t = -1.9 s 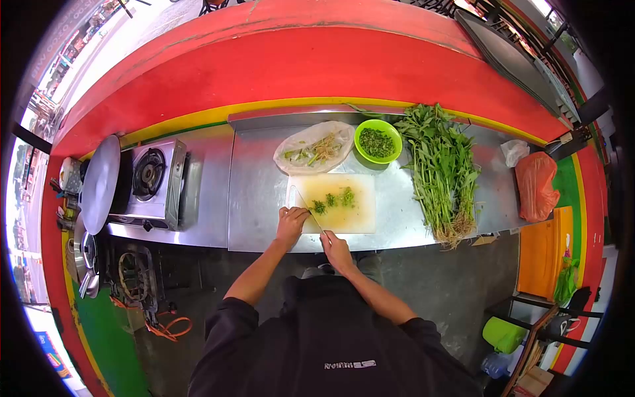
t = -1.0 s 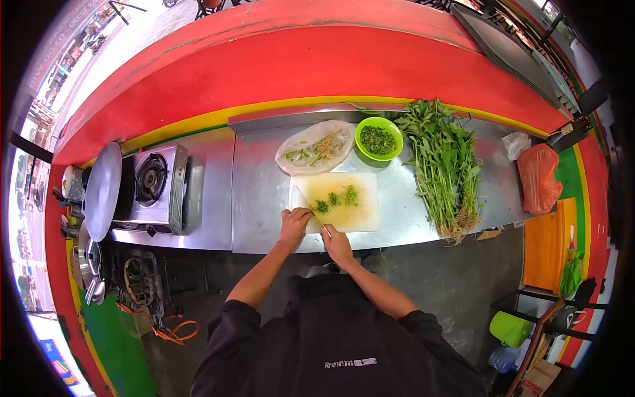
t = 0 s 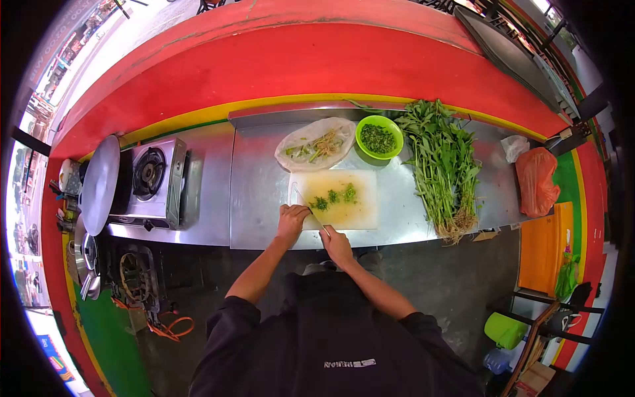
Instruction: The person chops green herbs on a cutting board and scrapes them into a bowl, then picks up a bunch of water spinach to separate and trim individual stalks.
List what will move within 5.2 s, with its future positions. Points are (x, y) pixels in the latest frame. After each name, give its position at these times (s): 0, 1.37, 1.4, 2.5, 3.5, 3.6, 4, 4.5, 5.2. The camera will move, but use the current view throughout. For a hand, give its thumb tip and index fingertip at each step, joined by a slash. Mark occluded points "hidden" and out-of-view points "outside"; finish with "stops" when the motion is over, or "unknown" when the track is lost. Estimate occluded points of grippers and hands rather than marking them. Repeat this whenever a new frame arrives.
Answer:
kitchen knife: (312, 211) (323, 211) (322, 212) (327, 222) (323, 225) (323, 224) (320, 221) stops
right hand: (321, 228)/(324, 225) (335, 229)/(337, 229) (335, 230)/(337, 230) (341, 241)/(341, 240) (333, 239)/(336, 236) (333, 237)/(335, 237) (330, 236)/(333, 234) stops

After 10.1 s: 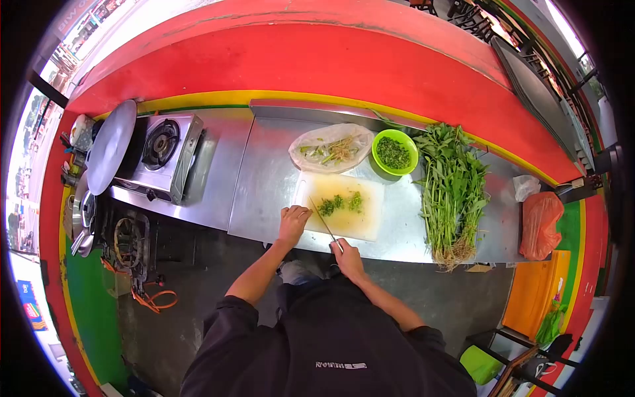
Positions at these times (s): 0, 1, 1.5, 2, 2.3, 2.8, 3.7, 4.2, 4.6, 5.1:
left hand: (308, 215)/(311, 210) (310, 214)/(311, 212) (308, 214)/(310, 211) (306, 215)/(310, 212) (305, 216)/(310, 213) (304, 217)/(309, 212) (304, 220)/(308, 215) (302, 226)/(307, 216) stops

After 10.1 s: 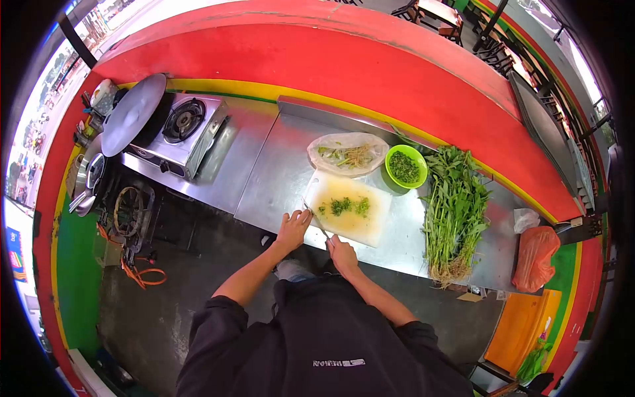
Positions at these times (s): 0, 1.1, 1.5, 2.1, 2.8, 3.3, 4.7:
kitchen knife: (317, 220) (332, 223) (341, 219) (341, 220) (342, 218) (344, 219) (351, 218)
left hand: (302, 227)/(310, 211) (311, 226)/(316, 203) (302, 221)/(304, 205) (317, 233)/(315, 218) (319, 239)/(315, 229) (317, 231)/(312, 225) (314, 215)/(309, 216)
right hand: (327, 239)/(333, 239) (337, 242)/(342, 247) (348, 242)/(353, 247) (347, 240)/(354, 246) (347, 238)/(354, 246) (348, 239)/(355, 247) (355, 238)/(360, 246)

